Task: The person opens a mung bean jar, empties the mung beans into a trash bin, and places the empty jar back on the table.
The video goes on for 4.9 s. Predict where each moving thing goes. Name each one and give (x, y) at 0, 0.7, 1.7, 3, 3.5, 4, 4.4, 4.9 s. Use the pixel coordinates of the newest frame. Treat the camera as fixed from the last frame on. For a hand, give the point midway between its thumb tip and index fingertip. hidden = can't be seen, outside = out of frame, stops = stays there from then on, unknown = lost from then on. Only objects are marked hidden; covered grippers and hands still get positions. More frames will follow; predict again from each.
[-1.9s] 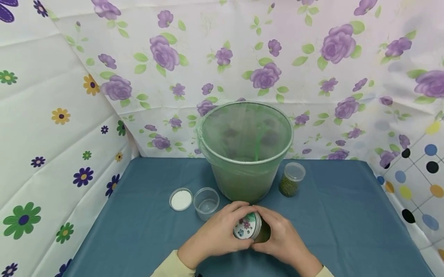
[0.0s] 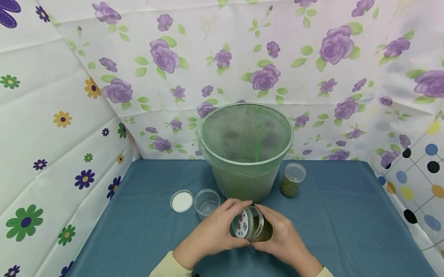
wide clear plastic jar: (260, 225) (257, 221) (264, 213) hidden (269, 211) (275, 207) (291, 194) (302, 180)
round jar lid with floral label and white inside: (242, 224) (227, 219) (173, 210) (176, 225) stops
left hand: (247, 220) (230, 214) (175, 203) (175, 224) (175, 226) (172, 220) (173, 185) (186, 140)
right hand: (249, 221) (251, 217) (258, 210) unknown

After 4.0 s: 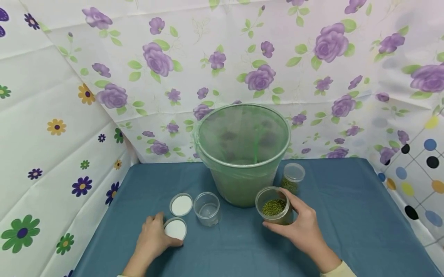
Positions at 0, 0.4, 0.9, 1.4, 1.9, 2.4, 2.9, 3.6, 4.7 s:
wide clear plastic jar: (274, 208) (290, 194) (301, 180) (311, 169) (323, 153) (320, 127) (310, 107) (299, 102) (289, 104)
left hand: (172, 224) (171, 189) (182, 144) (197, 134) (199, 136) stops
right hand: (269, 203) (283, 192) (293, 179) (304, 168) (314, 153) (310, 131) (299, 114) (290, 107) (285, 107)

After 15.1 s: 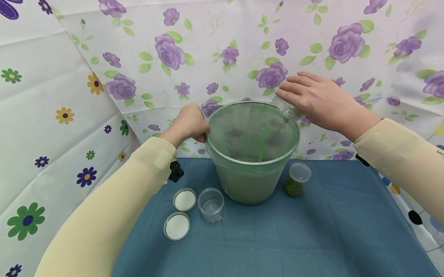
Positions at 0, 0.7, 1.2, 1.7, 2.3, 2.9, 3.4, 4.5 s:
wide clear plastic jar: (290, 104) (289, 104) (289, 103) (290, 105) (291, 107) (299, 109) (309, 108) (303, 153)
right hand: (284, 97) (284, 102) (285, 104) (285, 103) (286, 107) (293, 111) (304, 111) (296, 151)

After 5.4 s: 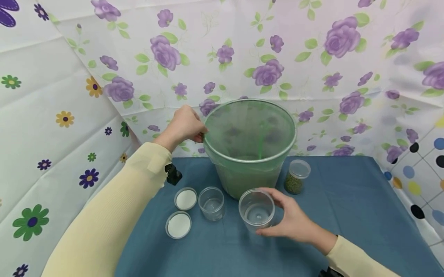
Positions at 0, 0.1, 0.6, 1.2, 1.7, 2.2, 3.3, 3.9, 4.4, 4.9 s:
wide clear plastic jar: (257, 211) (253, 212) (245, 213) (239, 213) stops
left hand: (202, 133) (202, 133) (202, 132) (201, 132) (202, 133) (206, 133) (192, 139) (194, 171) (202, 198) (204, 207)
right hand: (254, 207) (251, 208) (243, 210) (238, 210) (237, 211) (238, 212) (266, 197) (290, 179) (298, 177) (298, 172)

